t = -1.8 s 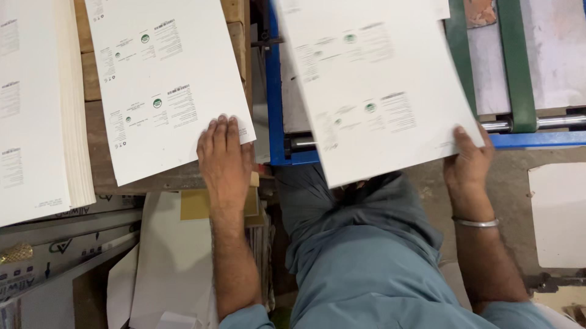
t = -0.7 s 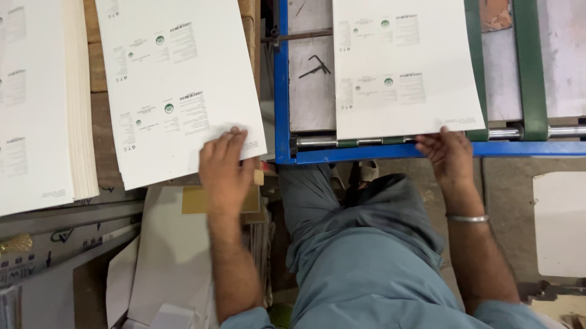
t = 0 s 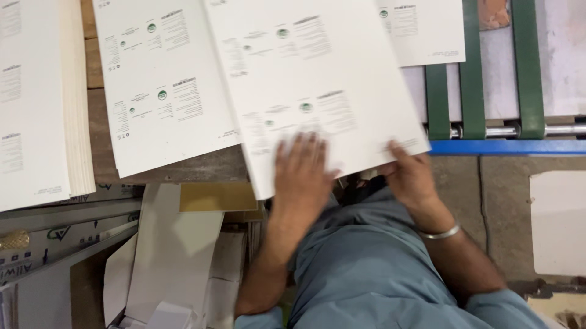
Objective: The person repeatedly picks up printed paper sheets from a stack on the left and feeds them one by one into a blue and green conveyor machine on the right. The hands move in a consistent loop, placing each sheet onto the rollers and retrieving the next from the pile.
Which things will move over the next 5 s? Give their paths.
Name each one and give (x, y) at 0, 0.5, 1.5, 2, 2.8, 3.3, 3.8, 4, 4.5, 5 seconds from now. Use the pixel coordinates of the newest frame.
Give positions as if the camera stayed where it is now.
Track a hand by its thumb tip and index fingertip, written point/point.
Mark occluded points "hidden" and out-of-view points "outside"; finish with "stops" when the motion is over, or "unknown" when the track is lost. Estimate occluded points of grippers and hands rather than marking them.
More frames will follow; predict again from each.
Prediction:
printed white paper sheet: (311, 78) (416, 78) (398, 49) (398, 49) hidden hidden hidden hidden hidden hidden
printed white paper sheet: (163, 71) (163, 71) (173, 79) (258, 99) (412, 87) (406, 77) (398, 54) (395, 36) (395, 36) hidden
printed white paper sheet: hidden hidden hidden (173, 77) (173, 77) (173, 77) (175, 79) (173, 78) (252, 94) (395, 77)
left hand: (338, 169)/(324, 140) (250, 142)/(244, 123) (233, 145)/(230, 124) (361, 184)/(352, 158) (251, 141)/(248, 125) (251, 146)/(249, 131) (256, 153)/(251, 131) (240, 147)/(235, 125) (357, 176)/(350, 147) (254, 139)/(241, 115)
right hand: (393, 144)/(388, 143) (470, 162)/(476, 150) (431, 146)/(419, 142) (368, 163)/(355, 152) (470, 181)/(472, 171) (467, 162)/(464, 158) (461, 105)/(456, 99) (440, 116)/(430, 112) (357, 158)/(347, 145) (471, 140)/(476, 127)

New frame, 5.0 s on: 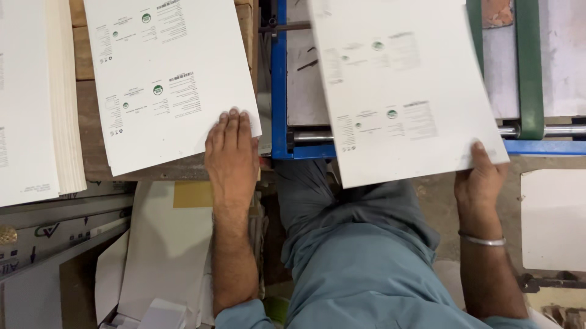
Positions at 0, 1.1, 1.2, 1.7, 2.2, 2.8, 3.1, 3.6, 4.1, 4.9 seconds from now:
printed white paper sheet: (403, 78) (397, 43) (397, 43) (397, 43) hidden hidden hidden hidden hidden hidden
printed white paper sheet: (169, 71) (175, 76) (164, 79) (256, 98) (423, 79) (407, 77) (407, 60) (396, 27) (396, 27) hidden
printed white paper sheet: hidden hidden hidden (130, 94) (130, 94) (171, 71) (178, 72) (186, 83) (261, 90) (411, 91)
printed white paper sheet: hidden hidden hidden hidden hidden hidden hidden hidden (143, 102) (175, 70)
left hand: (256, 138)/(243, 113) (256, 153)/(249, 129) (235, 147)/(225, 124) (361, 183)/(352, 156) (252, 135)/(238, 112) (247, 135)/(242, 125) (252, 145)/(247, 126) (253, 152)/(250, 134) (349, 182)/(340, 156) (250, 146)/(230, 118)
right hand: (476, 143)/(481, 129) (443, 121)/(433, 116) (425, 132)/(415, 126) (364, 164)/(354, 147) (490, 149)/(496, 137) (464, 156)/(471, 149) (456, 124)/(453, 118) (400, 149)/(387, 141) (378, 142)/(369, 134) (481, 180)/(483, 172)

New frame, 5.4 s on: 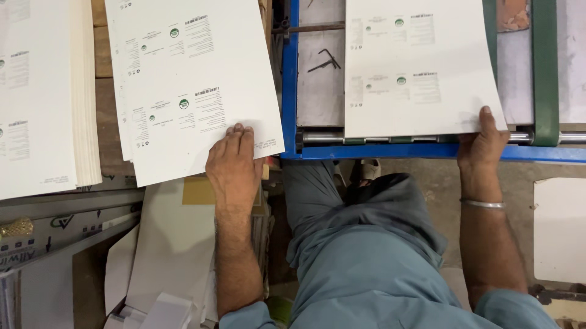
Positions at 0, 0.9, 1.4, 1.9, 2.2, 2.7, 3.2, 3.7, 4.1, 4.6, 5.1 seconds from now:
printed white paper sheet: (419, 59) (408, 23) hidden hidden hidden hidden hidden hidden hidden hidden hidden
printed white paper sheet: (194, 78) (271, 90) (428, 79) (418, 76) (420, 59) (408, 30) (408, 30) hidden hidden hidden hidden
printed white paper sheet: hidden (165, 112) (165, 112) (196, 82) (206, 82) (189, 76) (261, 83) (431, 88) (418, 81) (415, 47) (415, 47)
printed white paper sheet: hidden hidden hidden hidden hidden hidden (148, 108) (148, 108) (188, 80) (185, 82) (324, 88)
left hand: (259, 151)/(248, 129) (365, 183)/(355, 152) (260, 151)/(249, 125) (263, 150)/(256, 131) (270, 158)/(262, 134) (251, 156)/(242, 136) (338, 162)/(328, 152) (263, 156)/(253, 127) (264, 155)/(247, 130) (243, 151)/(243, 128) (350, 165)/(330, 131)
right hand: (484, 108)/(486, 100) (362, 161)/(352, 146) (482, 154)/(495, 138) (464, 153)/(474, 139) (466, 114)/(463, 107) (434, 145)/(422, 137) (366, 172)/(354, 152) (475, 156)/(486, 141) (458, 157)/(471, 142) (419, 140)/(409, 134) (411, 133)/(409, 127)

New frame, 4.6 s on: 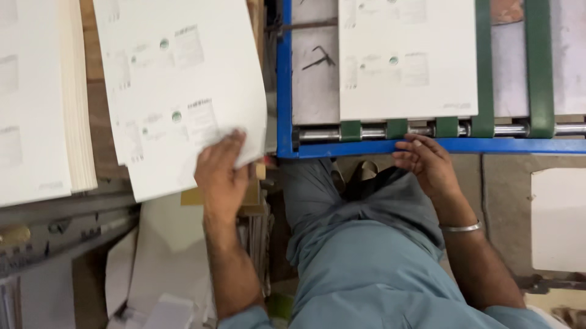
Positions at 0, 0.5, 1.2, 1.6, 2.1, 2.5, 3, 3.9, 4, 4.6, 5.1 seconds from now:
printed white paper sheet: (183, 87) (323, 91) (413, 100) (411, 90) (403, 62) (402, 37) hidden hidden hidden hidden hidden
printed white paper sheet: hidden (166, 94) (177, 87) (188, 79) (180, 85) (193, 85) (384, 73) (416, 82) (414, 76) outside outside
printed white paper sheet: hidden hidden hidden hidden hidden (124, 128) (124, 128) (181, 70) (183, 71) (193, 49) (196, 48)
left hand: (242, 155)/(241, 132) (349, 168)/(329, 134) (252, 137)/(237, 124) (255, 148)/(255, 135) (260, 161)/(254, 138) (257, 153)/(255, 125) (271, 142)/(241, 114) (246, 144)/(245, 126) (247, 145)/(245, 127) (253, 150)/(247, 131) (251, 161)/(243, 136)
right hand: (417, 141)/(407, 135) (410, 135)/(407, 129) (479, 192)/(480, 182) (471, 174)/(473, 165) (472, 134)/(478, 125) (411, 153)/(402, 138) (443, 126)/(451, 111) (456, 147)/(461, 136) (451, 137)/(451, 127) (417, 208)/(414, 210) (425, 224)/(420, 226)

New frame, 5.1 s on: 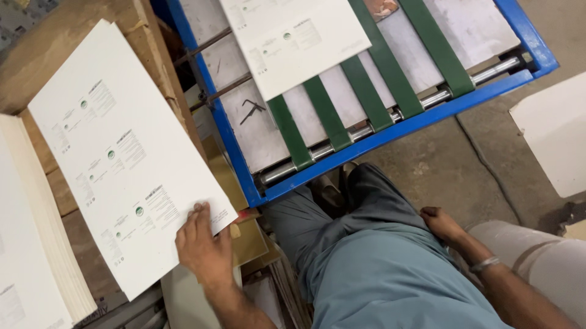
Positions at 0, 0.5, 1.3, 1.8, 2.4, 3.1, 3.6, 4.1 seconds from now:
printed white paper sheet: (128, 155) (191, 142) (310, 94) (277, 84) (277, 84) hidden hidden hidden
printed white paper sheet: hidden (99, 178) (99, 178) (111, 181) (234, 141) (332, 105) (324, 82) (300, 74)
printed white paper sheet: hidden hidden hidden hidden (94, 203) (94, 203) (108, 190) (173, 181)
left hand: (222, 225)/(205, 207) (290, 207)/(273, 182) (214, 212)/(197, 203) (191, 214)/(184, 202) (274, 207)/(242, 188) (212, 213)/(200, 207) (227, 218)/(210, 203) (298, 204)/(287, 183)
right hand: (417, 210)/(416, 212) (321, 208)/(305, 190) (398, 115)/(403, 101) (363, 131)/(353, 130) (355, 138)/(349, 127) (418, 154)/(417, 146) (386, 123)/(378, 125) (324, 199)/(306, 192)

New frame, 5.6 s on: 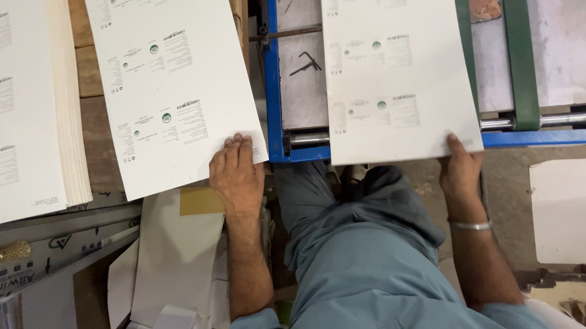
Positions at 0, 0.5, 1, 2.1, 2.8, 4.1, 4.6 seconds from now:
printed white paper sheet: (398, 71) (385, 42) (385, 42) hidden hidden hidden hidden
printed white paper sheet: (172, 84) (170, 90) (256, 99) (398, 83) (386, 44) hidden hidden
printed white paper sheet: hidden hidden (132, 113) (132, 113) (168, 97) (392, 89) (390, 62)
left hand: (256, 154)/(247, 138) (227, 158)/(222, 139) (354, 182)/(343, 156) (249, 159)/(242, 143) (233, 161)/(230, 138) (249, 154)/(247, 140) (260, 161)/(251, 141)
right hand: (451, 137)/(461, 125) (425, 133)/(413, 130) (361, 153)/(356, 137) (453, 161)/(460, 150) (402, 143)/(390, 136) (445, 178)/(446, 169) (444, 119)/(439, 113)

